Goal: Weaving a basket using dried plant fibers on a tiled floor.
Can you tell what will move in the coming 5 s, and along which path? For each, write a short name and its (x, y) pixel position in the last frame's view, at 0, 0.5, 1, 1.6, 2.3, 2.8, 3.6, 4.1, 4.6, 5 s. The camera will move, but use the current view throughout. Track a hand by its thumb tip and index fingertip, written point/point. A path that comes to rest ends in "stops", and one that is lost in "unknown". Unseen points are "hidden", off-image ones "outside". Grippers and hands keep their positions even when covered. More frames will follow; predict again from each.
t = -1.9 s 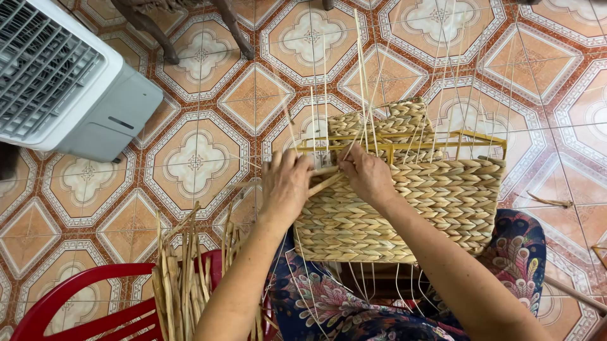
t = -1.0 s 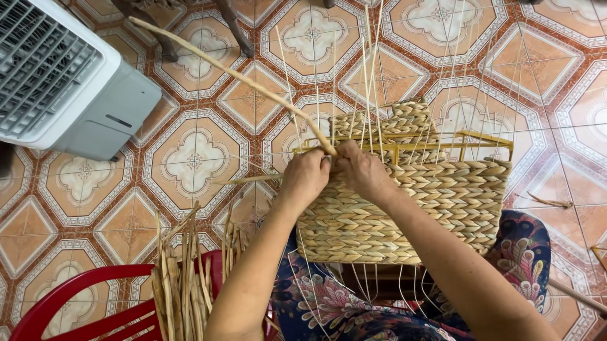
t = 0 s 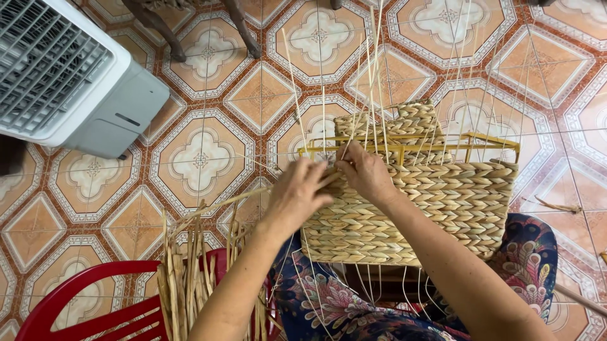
dried water hyacinth strand: (242, 196) (224, 190) (233, 165) (266, 173) (296, 170) (296, 87) (215, 194) (287, 170) (284, 209) (290, 210)
short dried water hyacinth strand: (327, 178) (294, 147) (303, 162) (311, 180) hidden hidden hidden hidden (283, 133) (306, 143)
left hand: (330, 196)/(325, 163) (316, 171)/(306, 163) (333, 173)/(329, 172) (300, 172)/(295, 163) (294, 173)/(293, 165) (314, 157)/(312, 162) (312, 192)/(304, 172) (291, 164)/(281, 159) (295, 168)/(299, 159) (301, 164)/(308, 159)
right hand: (339, 162)/(344, 155) (327, 164)/(328, 163) (334, 156)/(334, 158) (328, 161)/(331, 160) (311, 173)/(313, 168) (323, 160)/(324, 159) (319, 160)/(322, 158) (303, 170)/(301, 163) (320, 180)/(308, 158) (303, 187)/(307, 167)

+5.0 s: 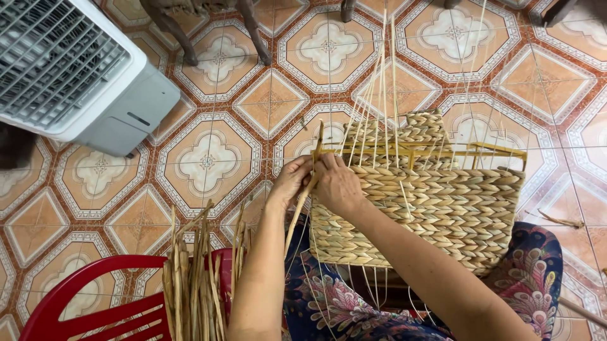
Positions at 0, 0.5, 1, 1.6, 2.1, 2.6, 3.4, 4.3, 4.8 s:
thin pale reed: hidden hidden hidden outside outside (580, 321) (444, 303) outside (330, 252)
short dried water hyacinth strand: (319, 142) (292, 163) (286, 165) stops
left hand: (311, 163)/(318, 158) (305, 164)/(303, 153) (230, 167)/(214, 163) (317, 184)/(314, 173) (542, 293)/(541, 267) (474, 202)/(489, 215) (316, 235)/(330, 233) (364, 240)/(378, 243) (247, 239)/(260, 237)
right hand: (313, 185)/(319, 166) (463, 226)/(452, 214) outside outside outside outside (579, 270)/(555, 262) (394, 306)/(380, 302) (401, 254)/(399, 257)

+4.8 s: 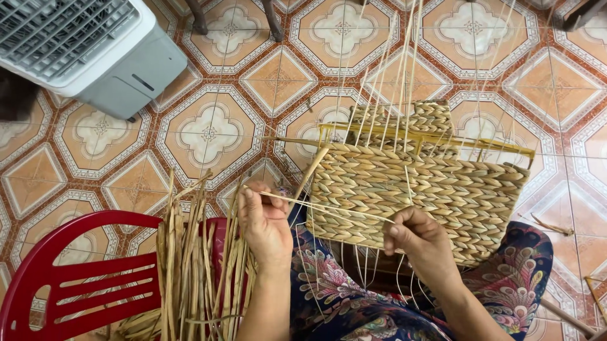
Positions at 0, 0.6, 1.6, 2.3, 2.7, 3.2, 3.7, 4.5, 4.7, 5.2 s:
thin pale reed: (327, 208) outside (287, 109) (308, 109) (319, 98) (328, 87) stops
dried water hyacinth strand: (306, 177) (306, 177) (306, 177) (244, 170) (246, 166) (295, 127) (333, 136) (291, 137) (296, 144) (351, 157)
short dried water hyacinth strand: (296, 141) (296, 141) (296, 141) (296, 141) (296, 141) (296, 141) (294, 129) (317, 115) (333, 141) (340, 147)
left hand: (248, 193)/(261, 193) (304, 200)/(310, 189) (298, 163)/(297, 159) (317, 151)/(313, 150) (315, 151)/(316, 152) (320, 143)/(312, 142) (325, 144)/(329, 144) (318, 137)/(321, 139) (315, 142)/(315, 133) (327, 144)/(330, 139)
right hand: (395, 226)/(393, 229) (477, 48)/(480, 53) (311, 136)/(304, 137) (317, 138)/(320, 135) (319, 142)/(322, 138) (318, 127)/(315, 127) (340, 129)/(345, 128) (335, 149)/(335, 143) (346, 153)/(345, 148) (363, 174)/(359, 178)

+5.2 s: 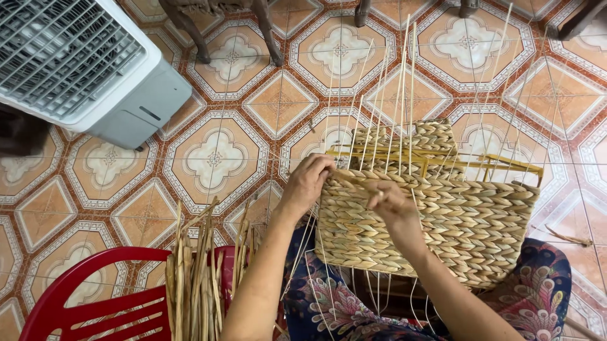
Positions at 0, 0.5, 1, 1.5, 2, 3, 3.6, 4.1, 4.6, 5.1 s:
dried water hyacinth strand: (356, 185) (348, 186) (367, 199) (350, 181) (362, 146) (365, 170) (367, 173) (372, 173) (370, 178) (391, 190)
short dried water hyacinth strand: (343, 173) (342, 141) (356, 162) hidden hidden hidden hidden hidden hidden hidden
left hand: (330, 170)/(333, 165) (330, 164)/(332, 162) (336, 167)/(345, 160) (336, 158)/(339, 160) (336, 161)/(338, 160) (342, 157)/(344, 151) (354, 165)/(355, 164) (358, 160)/(359, 163) (353, 158)/(357, 152) (205, 249)/(203, 244)
right hand: (370, 202)/(365, 206) (345, 169)/(342, 150) (369, 171)/(376, 155) (361, 201)/(369, 185) (360, 162)/(362, 142) (375, 193)/(361, 182) (379, 159)/(373, 145) (371, 169)/(374, 160) (383, 172)/(390, 175) (437, 208)/(435, 199)

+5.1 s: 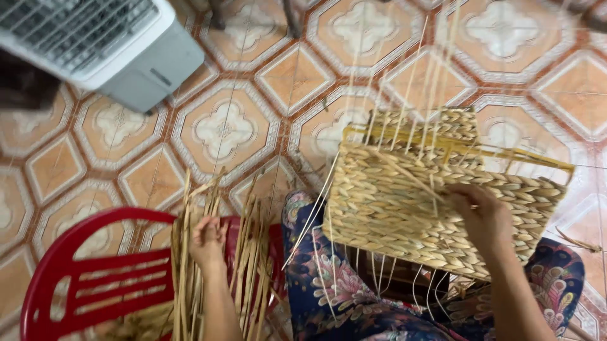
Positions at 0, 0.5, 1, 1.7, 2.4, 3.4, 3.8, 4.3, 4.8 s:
long dried water hyacinth strand: hidden hidden (223, 205) (386, 220) hidden (498, 185) (497, 194) (492, 204) (436, 205)
left hand: (213, 220)/(211, 214) (220, 238)/(219, 233) (223, 213)/(225, 211) (377, 231)/(383, 232) (353, 165)/(355, 160) (371, 152)/(367, 150) (380, 145)/(384, 140) (377, 143)/(377, 144) (390, 145)/(393, 146)
right hand: (455, 197)/(453, 188) (485, 206)/(483, 199) (494, 202)/(491, 197) (391, 233)/(384, 222) (590, 206)/(588, 205) (376, 145)/(386, 144) (409, 171)/(415, 164) (396, 139)/(398, 131) (428, 158)/(437, 156)

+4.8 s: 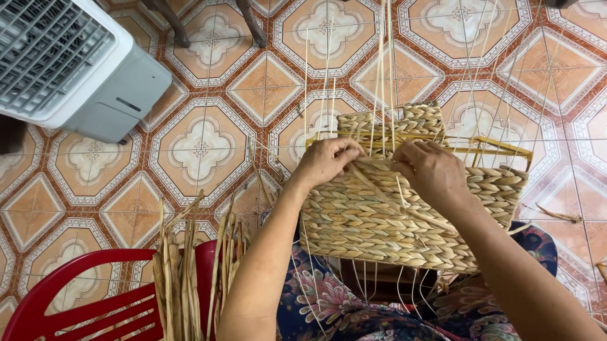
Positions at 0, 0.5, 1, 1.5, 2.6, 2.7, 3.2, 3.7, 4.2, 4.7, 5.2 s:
long dried water hyacinth strand: (408, 210) (458, 221) (467, 154) (489, 143) (478, 211) (484, 214) (481, 227) (506, 229) (429, 195) (443, 189) (438, 190)
left hand: (356, 155)/(359, 156) (353, 150)/(349, 138) (365, 152)/(360, 156) (359, 152)/(358, 154) (366, 159)/(368, 150) (374, 166)/(376, 161) (372, 153)/(371, 155) (380, 153)/(382, 151) (239, 203)/(240, 192) (199, 265)/(198, 261) (202, 270)/(200, 271)
right hand: (393, 165)/(401, 161) (367, 187)/(382, 166) (377, 156)/(374, 156) (409, 138)/(401, 141) (396, 194)/(386, 190) (409, 174)/(397, 168) (380, 169)/(380, 164) (408, 174)/(423, 175) (467, 193)/(466, 186) (483, 206)/(483, 203) (481, 208)/(482, 206)

